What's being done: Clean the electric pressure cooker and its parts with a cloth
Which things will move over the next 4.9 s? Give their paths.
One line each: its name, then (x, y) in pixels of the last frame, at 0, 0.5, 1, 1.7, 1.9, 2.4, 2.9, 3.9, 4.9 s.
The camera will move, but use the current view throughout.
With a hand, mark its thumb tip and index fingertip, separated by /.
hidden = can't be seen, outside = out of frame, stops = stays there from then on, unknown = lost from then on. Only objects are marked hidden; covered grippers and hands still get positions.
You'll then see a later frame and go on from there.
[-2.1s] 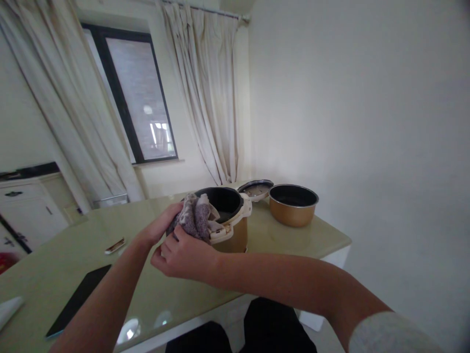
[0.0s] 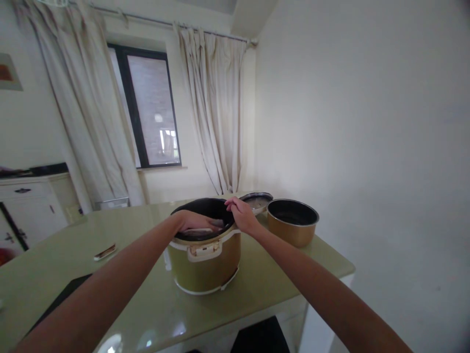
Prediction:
gray patterned cloth: (206, 229) (201, 216) (214, 226) (220, 207) (216, 218) (191, 229) (219, 220) (218, 217) (220, 212)
left hand: (221, 235)/(224, 235) (202, 214)/(209, 212) (217, 230)/(223, 232) (218, 209)/(222, 204) (225, 216)/(229, 216) (190, 230)/(200, 228) (227, 214)/(230, 211) (229, 214)/(229, 213) (227, 208)/(228, 207)
right hand: (232, 207)/(224, 207) (225, 213)/(229, 221) (229, 208)/(232, 219) stops

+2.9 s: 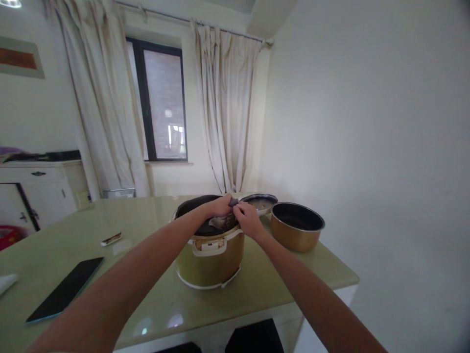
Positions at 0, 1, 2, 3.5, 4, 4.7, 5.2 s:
gray patterned cloth: (224, 217) (224, 214) (225, 209) hidden (190, 216) (223, 217) (217, 221)
right hand: (235, 206)/(239, 218) (236, 206)/(238, 218) (237, 205)/(239, 217) (238, 199)/(237, 192) (231, 201)/(227, 214) (233, 202)/(233, 199) (231, 202)/(232, 201)

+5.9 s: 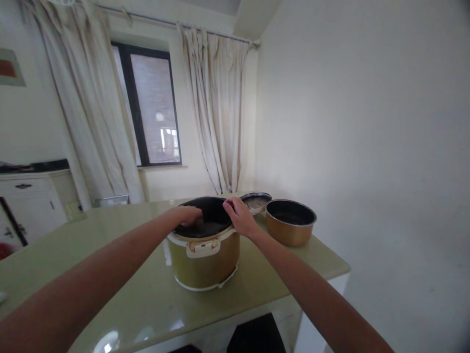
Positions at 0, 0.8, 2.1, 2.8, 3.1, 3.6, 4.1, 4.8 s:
gray patterned cloth: (195, 227) (199, 221) (211, 214) (200, 228) (196, 230) (207, 189) (220, 218) (202, 229)
left hand: (191, 230)/(200, 228) (207, 231)/(214, 230) (215, 223)/(221, 211) (180, 230)/(188, 226) (176, 231)/(182, 233) (175, 230)/(182, 235) (176, 232)/(184, 231) (175, 231)/(184, 230)
right hand: (224, 204)/(224, 206) (225, 203)/(225, 203) (213, 218)/(217, 212) (198, 234)/(200, 234) (200, 237)/(191, 238) (197, 214)/(193, 218) (215, 226)/(214, 222) (198, 237)/(194, 218)

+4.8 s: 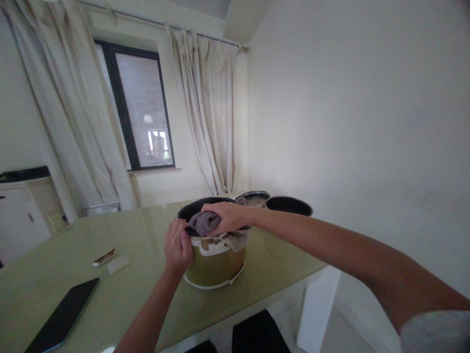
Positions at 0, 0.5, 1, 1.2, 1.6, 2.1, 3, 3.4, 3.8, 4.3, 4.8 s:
gray patterned cloth: (211, 227) (223, 222) (172, 224) (185, 216) (225, 209) (245, 215) (227, 237) (187, 242) (224, 238) (200, 242) (223, 239)
left hand: (185, 232)/(194, 230) (180, 236)/(188, 215) (174, 228)/(167, 213) (177, 227)/(168, 212) (180, 232)/(185, 220) (188, 238)/(183, 220) (172, 235)/(173, 214) (173, 235)/(171, 224) (167, 233)/(174, 216) (173, 235)/(179, 221) (172, 235)/(177, 217)
right hand: (209, 235)/(203, 218) (220, 230)/(213, 220) (174, 225)/(161, 211) (184, 211)/(175, 201) (225, 201)/(218, 194) (238, 203)/(235, 197) (229, 237)/(215, 218) (172, 235)/(163, 228) (218, 234)/(209, 226) (187, 238)/(179, 221) (220, 237)/(209, 220)

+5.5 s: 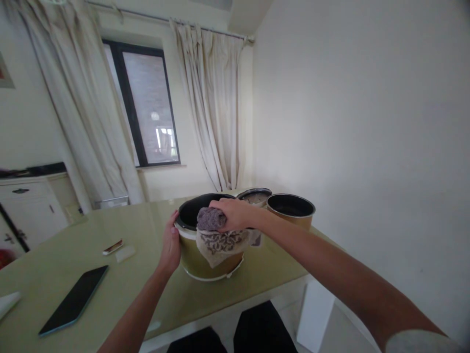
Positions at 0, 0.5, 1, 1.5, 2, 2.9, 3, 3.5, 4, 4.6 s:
gray patterned cloth: (222, 233) (228, 231) (224, 251) (222, 263) (185, 273) (160, 268) (161, 268) (142, 269) stops
copper-colored inner pot: (291, 211) (291, 211) (291, 211) (291, 211) (291, 211) (291, 214) (291, 214) (281, 179) (195, 180) (202, 193)
left hand: (175, 227)/(178, 211) (178, 229)/(182, 213) (204, 234)/(212, 227) (209, 227)/(215, 218) (195, 290)/(182, 259) (166, 247)/(152, 240) (166, 239)/(155, 228) (202, 212)/(204, 209) (155, 168)/(172, 170) (181, 189)/(180, 186)
right hand: (217, 230)/(210, 212) (234, 228)/(225, 209) unknown

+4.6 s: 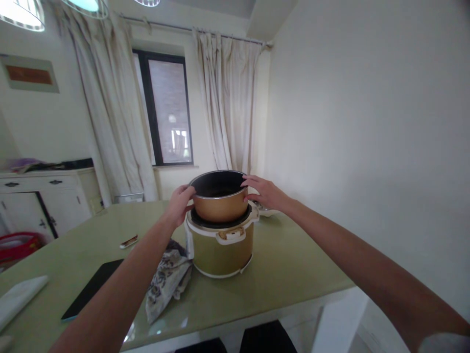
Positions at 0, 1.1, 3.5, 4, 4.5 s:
copper-colored inner pot: (220, 197) (221, 209) (225, 212) stops
white pressure cooker lid: (266, 209) (266, 209) (273, 164) (218, 172) (217, 175)
right hand: (243, 199)/(239, 188) (246, 211)/(244, 199) (292, 167)/(284, 170) (249, 183)/(242, 184) (268, 179)/(258, 182)

